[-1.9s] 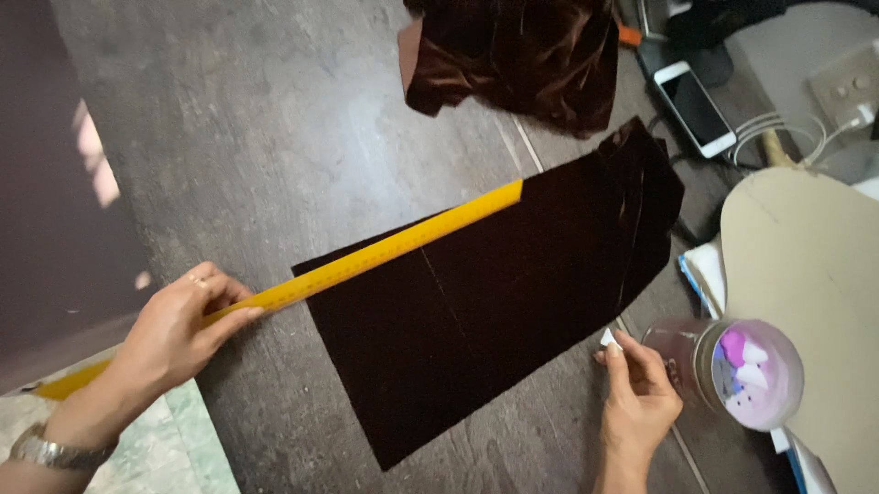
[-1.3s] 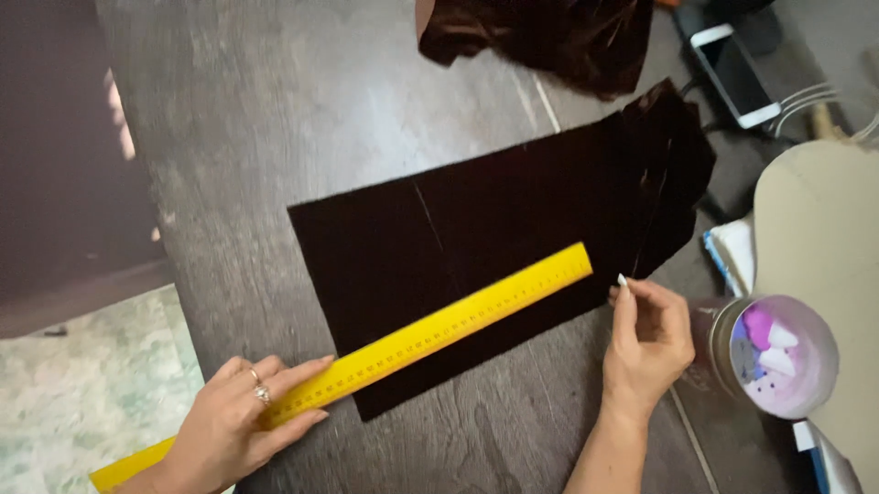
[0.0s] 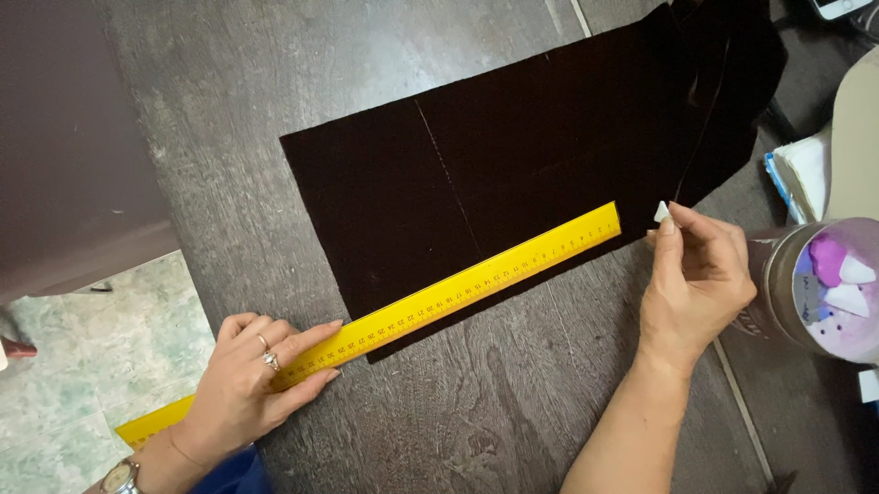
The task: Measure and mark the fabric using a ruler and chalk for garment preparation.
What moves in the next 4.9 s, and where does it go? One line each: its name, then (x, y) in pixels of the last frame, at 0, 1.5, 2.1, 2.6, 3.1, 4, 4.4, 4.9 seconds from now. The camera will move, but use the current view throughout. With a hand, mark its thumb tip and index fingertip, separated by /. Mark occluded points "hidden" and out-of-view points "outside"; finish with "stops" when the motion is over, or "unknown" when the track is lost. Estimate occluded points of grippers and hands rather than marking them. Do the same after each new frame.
yellow ruler: (371, 331) (381, 326) (434, 296) (447, 294) (435, 300) stops
white triangular tailor's chalk: (662, 213) (668, 213) (640, 218) (630, 222) (628, 222) (624, 220) (622, 221) (640, 226)
left hand: (332, 374)/(334, 325) (336, 375)/(339, 327) (535, 246)/(537, 241) (589, 221)/(579, 221) (590, 223)/(585, 227) (580, 228)/(584, 237) (574, 231)/(575, 233) (579, 231)/(585, 230)
right hand: (669, 217)/(674, 207) (676, 217)/(678, 209) (649, 228)/(648, 215) (643, 231)/(639, 215) (637, 232)/(632, 218) (639, 229)/(632, 214) (632, 231)/(627, 218) (653, 236)/(646, 220)

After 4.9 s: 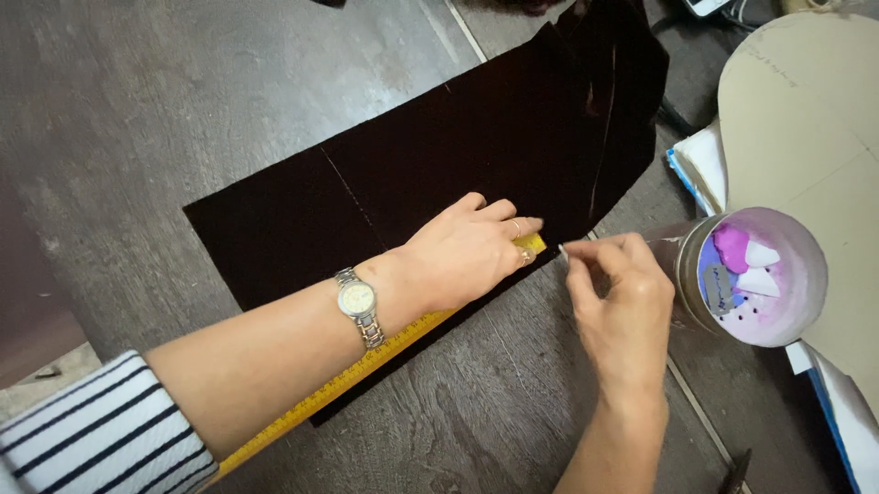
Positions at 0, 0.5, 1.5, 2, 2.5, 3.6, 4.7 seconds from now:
yellow ruler: (374, 357) (372, 355) (131, 113) (404, 206) (500, 222) (515, 225) (512, 214)
white triangular tailor's chalk: (563, 251) (586, 226) (423, 427) (595, 436) (669, 469) (668, 462) (670, 447)
left hand: (508, 264)/(515, 260) (292, 451)/(271, 404) (228, 214)/(203, 155) outside (380, 18)/(376, 27) (403, 8)/(388, 14) (404, 17)/(388, 20)
right hand: (577, 259)/(567, 246) (597, 231)/(593, 228) (420, 431)/(416, 426) (586, 447)/(600, 446) (669, 475)/(678, 477) (661, 466)/(675, 472) (666, 455)/(674, 454)

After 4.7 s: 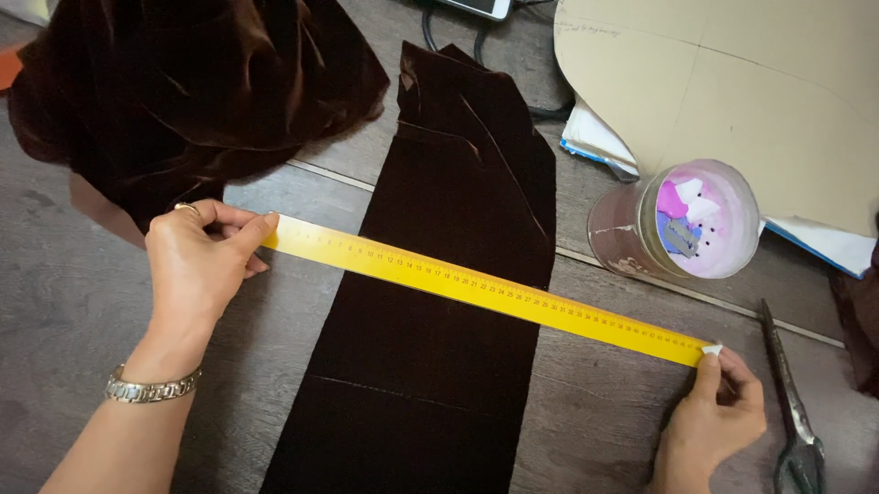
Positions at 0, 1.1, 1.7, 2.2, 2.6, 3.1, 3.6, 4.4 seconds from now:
white triangular tailor's chalk: (711, 350) (713, 350) (721, 352) (489, 254) (374, 233) (362, 236) (506, 276) (627, 300)
left hand: (274, 218)/(263, 233) (274, 218)/(263, 233) (274, 221)/(264, 230) (425, 328)/(412, 263) (429, 333)/(433, 293) (433, 333)/(444, 289) (427, 330)/(440, 277) (418, 321)/(414, 284)
right hand: (714, 358)/(718, 353) (714, 359)/(719, 355) (720, 359)/(728, 358) (492, 261)/(496, 262) (390, 237)/(379, 237) (371, 235)/(367, 241) (517, 275)/(512, 280) (625, 308)/(639, 307)

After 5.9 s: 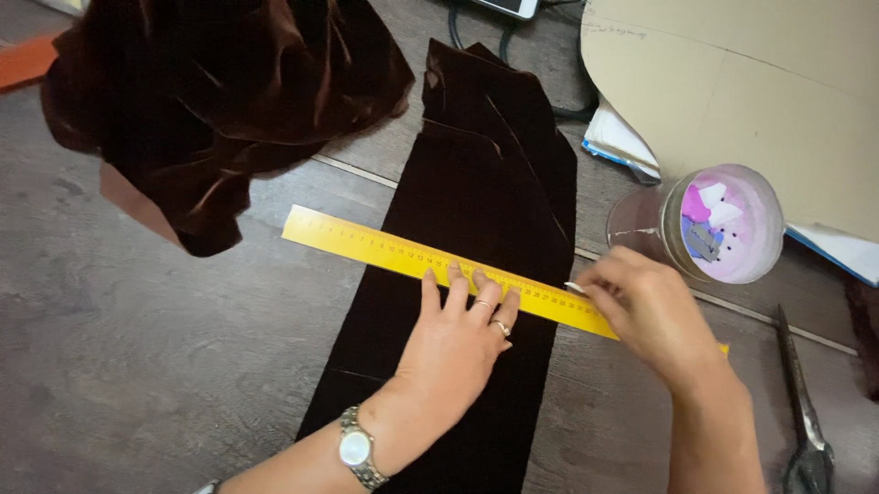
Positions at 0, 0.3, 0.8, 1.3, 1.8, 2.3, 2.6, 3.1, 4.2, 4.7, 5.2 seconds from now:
white triangular tailor's chalk: (574, 287) (596, 295) (597, 296) (588, 294) (696, 328) (697, 334) (696, 335) (694, 334) (727, 358) stops
left hand: (507, 343)/(513, 287) (498, 330)/(504, 284) (479, 330)/(508, 287) (480, 337)/(513, 290) (310, 220)/(271, 202) (291, 226)/(280, 243) (292, 224)/(280, 233) (294, 212)/(286, 229) stops
right hand: (588, 289)/(582, 294) (605, 302)/(602, 294) (610, 303)/(604, 298) (601, 300)/(596, 295) (702, 335)/(709, 332) (705, 342)/(711, 342) (702, 342)/(708, 342) (702, 343)/(708, 343) (729, 366)/(736, 368) (735, 368)/(740, 367) (737, 367)/(740, 368)

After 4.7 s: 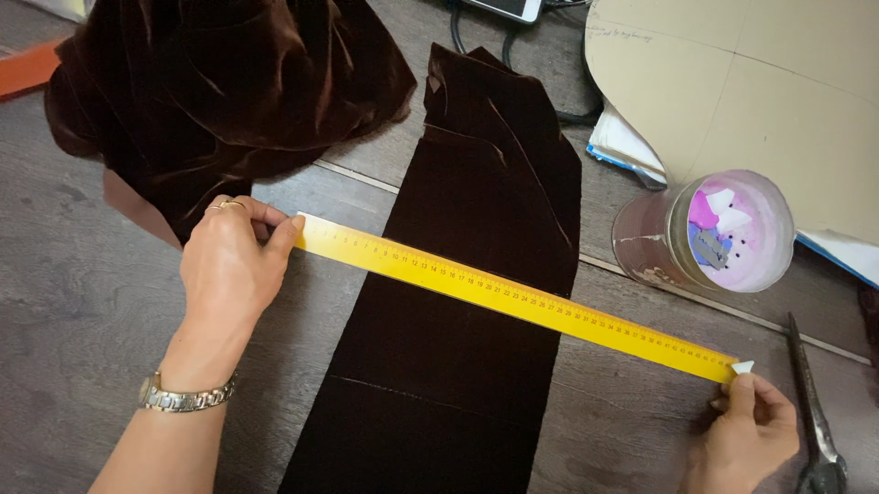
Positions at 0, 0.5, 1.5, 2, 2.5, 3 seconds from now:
white triangular tailor's chalk: (742, 368) (741, 367) (525, 282) (522, 283) (557, 292) (629, 340)
left hand: (296, 221)/(286, 234) (297, 222)/(286, 236) (523, 367)/(525, 303) (528, 361)/(537, 308) (532, 360)/(539, 305) (516, 334)/(521, 309)
right hand: (744, 378)/(749, 377) (746, 377)/(749, 377) (541, 289)/(538, 290) (527, 286)/(526, 287) (575, 293)/(561, 292) (639, 351)/(634, 349)

